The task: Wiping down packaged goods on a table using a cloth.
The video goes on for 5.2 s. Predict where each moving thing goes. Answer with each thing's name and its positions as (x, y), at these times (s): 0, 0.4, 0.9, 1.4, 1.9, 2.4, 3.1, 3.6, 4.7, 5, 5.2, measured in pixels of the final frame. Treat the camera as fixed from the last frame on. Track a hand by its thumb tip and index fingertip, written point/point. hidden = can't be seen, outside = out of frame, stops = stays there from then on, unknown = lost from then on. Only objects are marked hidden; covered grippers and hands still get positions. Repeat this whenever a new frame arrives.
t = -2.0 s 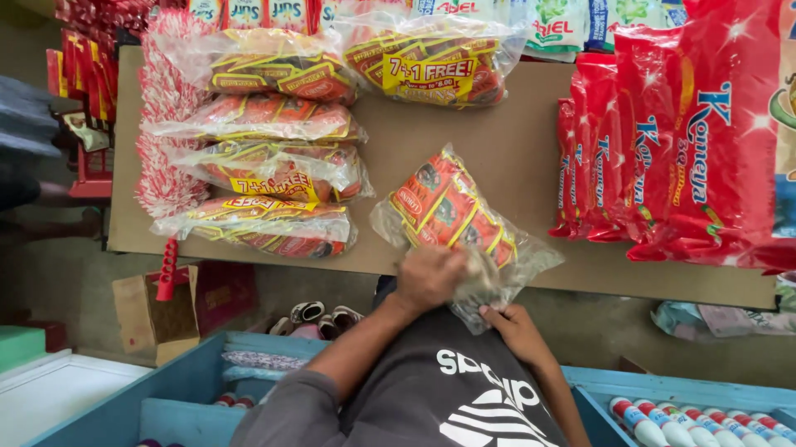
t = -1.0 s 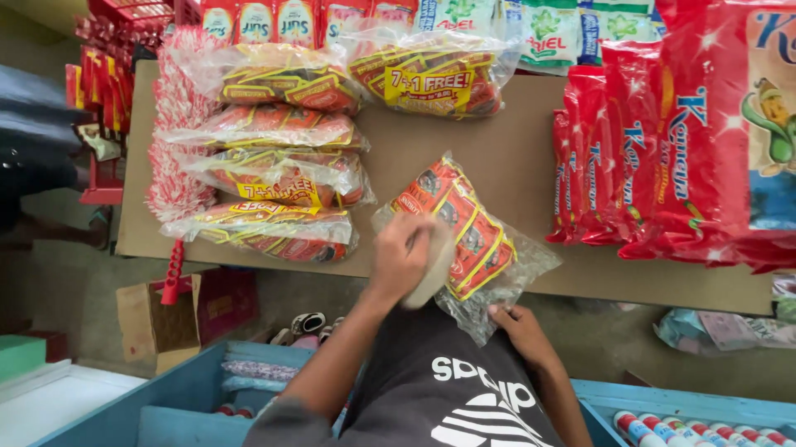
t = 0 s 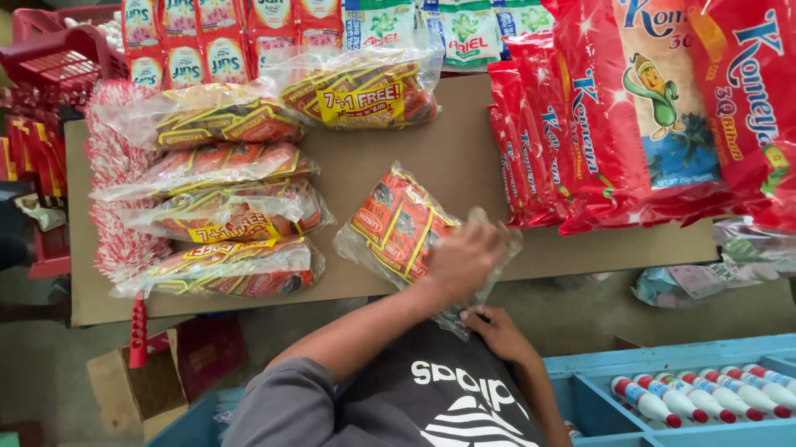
beige cloth: (491, 246) (377, 124) (386, 166) (368, 178) (368, 208) (414, 212) (443, 210) (380, 253) (334, 260) (353, 201) (385, 212)
clear bag of red and yellow sachets: (417, 238) (425, 243) (426, 240) (439, 230) (442, 241) (462, 234) (451, 250) (431, 243) (410, 255) (411, 259) (419, 260)
left hand: (487, 258)/(499, 246) (388, 139)/(394, 132) (403, 156)/(396, 155) (372, 161)/(370, 167) (371, 198)/(359, 184) (421, 202)/(415, 196) (441, 217)/(436, 215) (358, 235)/(363, 228) (346, 275)/(322, 251) (374, 231)/(349, 195) (413, 238)/(397, 208)
right hand: (466, 319)/(463, 324) (481, 320)/(474, 319) (508, 238)/(510, 238) (529, 288)/(530, 284) (524, 293)/(528, 291) (541, 292)/(546, 292) (519, 307)/(521, 309) (508, 304)/(513, 306) (447, 272)/(455, 248) (446, 290)/(472, 287) (453, 314)/(474, 342)

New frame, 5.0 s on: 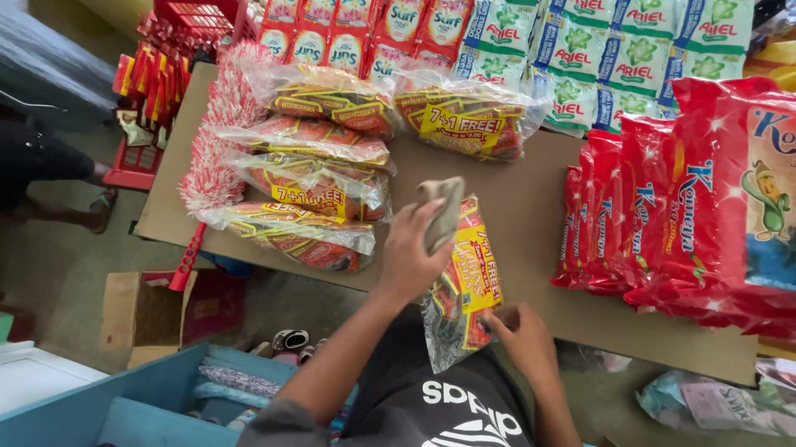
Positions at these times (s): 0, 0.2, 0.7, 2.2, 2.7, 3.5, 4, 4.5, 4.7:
beige cloth: (440, 209) (459, 228) (436, 201) (534, 286) (529, 283) (489, 257) (413, 270) stops
clear bag of red and yellow sachets: (463, 279) (468, 283) (455, 282) (454, 255) (454, 255) (462, 276) (461, 274) (458, 278) (456, 278)
left hand: (450, 241)/(440, 202) (477, 259)/(472, 228) (443, 216)/(436, 203) (532, 315)/(535, 295) (523, 301)/(524, 283) (491, 273)/(488, 251) (426, 283)/(403, 250) (433, 288)/(404, 261) (435, 287)/(406, 260)
right hand: (487, 319)/(509, 325) (486, 344)/(496, 378) (492, 335)/(481, 355) (562, 330)/(562, 283) (562, 348)/(559, 301) (520, 325)/(526, 315) (485, 318)/(512, 294) (505, 292)/(493, 313) (499, 296)/(495, 297)

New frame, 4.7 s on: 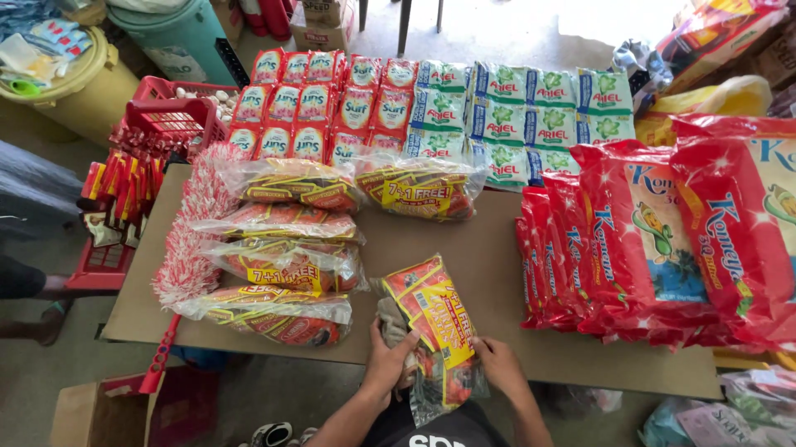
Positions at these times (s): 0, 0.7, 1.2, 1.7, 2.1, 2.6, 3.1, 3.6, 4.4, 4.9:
beige cloth: (392, 325) (436, 286) (509, 309) (526, 351) (514, 273) (534, 340) (531, 370) (521, 343) (519, 363) (471, 247)
clear bag of red and yellow sachets: (433, 328) (474, 326) (477, 325) (474, 306) (481, 333) (469, 298) (476, 306) (473, 297) (471, 300) (476, 318)
left hand: (414, 336)/(385, 315) (450, 307)/(433, 275) (498, 308)/(501, 297) (515, 355)/(522, 343) (506, 280)/(508, 271) (520, 348)/(532, 331) (519, 376)/(519, 367) (504, 352)/(504, 340) (504, 369)/(513, 355) (472, 252)/(469, 250)
right hand: (476, 342)/(474, 344) (518, 348)/(516, 348) (507, 373)/(518, 354) (514, 382)/(519, 354) (512, 372)/(523, 353) (503, 374)/(515, 361) (517, 375)/(521, 352) (513, 375)/(522, 349) (512, 382)/(517, 352) (503, 373)/(517, 353)

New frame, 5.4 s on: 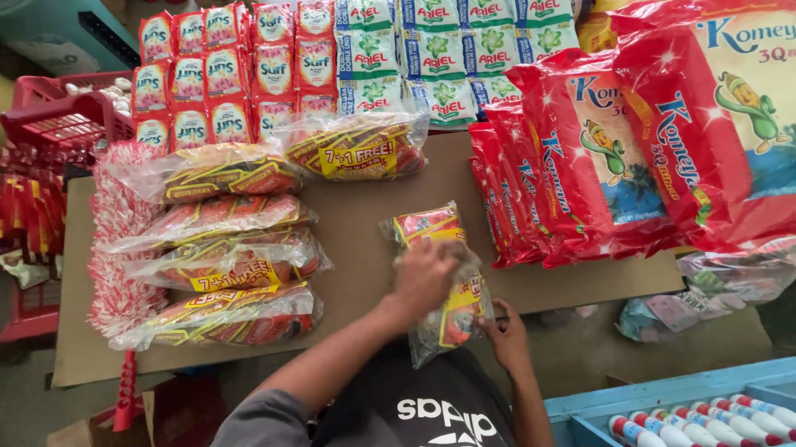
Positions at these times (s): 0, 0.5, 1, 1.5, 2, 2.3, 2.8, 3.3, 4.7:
beige cloth: (458, 258) (434, 227) (478, 309) (449, 267) (478, 255) (420, 193) (489, 311) (468, 252) (433, 296)
clear bag of red and yellow sachets: (445, 286) (444, 283) (436, 264) (439, 278) (438, 281) (443, 279) (430, 267) (422, 272) (432, 266)
left hand: (453, 266)/(453, 262) (434, 232)/(431, 229) (461, 318)/(473, 297) (454, 274)/(457, 266) (460, 258)/(458, 252) (417, 201)/(418, 196) (483, 327)/(485, 320) (461, 267)/(458, 265) (428, 319)/(434, 301)
right hand: (481, 325)/(493, 302) (480, 325)/(490, 302) (486, 329)/(492, 302) (480, 324)/(490, 303) (482, 323)/(490, 301) (477, 318)/(488, 298) (478, 323)/(483, 302) (467, 320)/(479, 298) (478, 346)/(490, 317)

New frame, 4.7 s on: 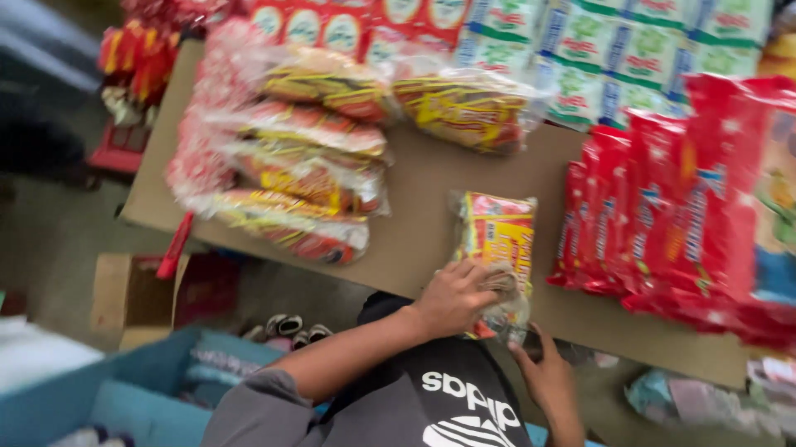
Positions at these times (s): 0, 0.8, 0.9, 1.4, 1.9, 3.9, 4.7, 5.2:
beige cloth: (500, 286) (537, 292) (526, 295) (542, 306) (501, 288) (567, 324) (560, 317) (543, 252)
clear bag of red and yellow sachets: (495, 255) (494, 242) (492, 239) (491, 255) (488, 262) hidden hidden (505, 256)
left hand: (486, 305)/(499, 291) (526, 305)/(534, 296) (520, 306)/(528, 292) (517, 318)/(532, 303) (487, 300)/(493, 289) (530, 340)/(541, 326) (530, 343)/(542, 311) (529, 274)/(536, 250)
right hand: (514, 349)/(534, 326) (520, 333)/(531, 333) (516, 334)/(526, 345) (511, 346)/(498, 342) (508, 345)/(504, 352) unknown

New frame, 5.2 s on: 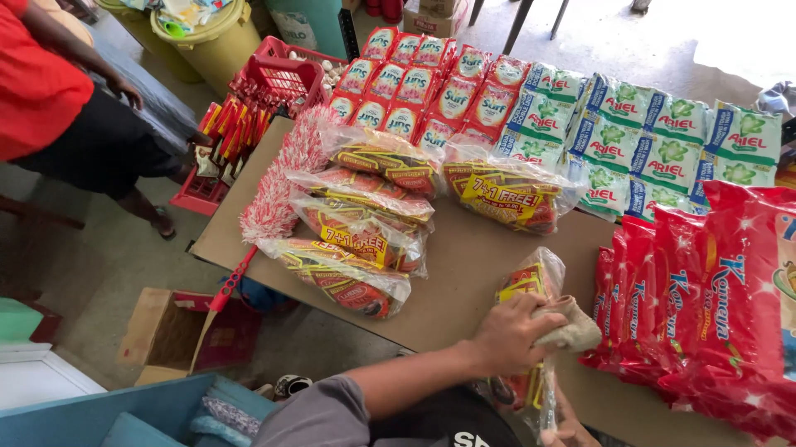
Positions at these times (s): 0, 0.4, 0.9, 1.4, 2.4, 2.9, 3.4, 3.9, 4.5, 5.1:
beige cloth: (570, 327) (572, 361) (556, 227) (558, 290) (562, 290) (585, 374) (571, 275) (572, 323) (571, 412) (577, 339)
clear bag of red and yellow sachets: (527, 333) (528, 329) (528, 332) (519, 349) (522, 343) (526, 315) (526, 351) (535, 349) (526, 334) (529, 345)
left hand: (556, 347)/(563, 324) (554, 374)/(563, 353) (543, 248)/(546, 233) (549, 297)/(547, 280) (553, 295)/(550, 284) (558, 374)/(574, 359) (557, 291)/(561, 277) (552, 325)/(559, 312) (555, 403)/(571, 404) (555, 349)/(566, 340)
right hand: (543, 437)/(545, 392) (533, 440)/(530, 402) (530, 440)/outside outside (507, 422)/(517, 425) (507, 429)/(507, 420) (505, 431)/(511, 434) (509, 430)/(513, 437) (504, 433)/(505, 425) (514, 426)/(516, 426)

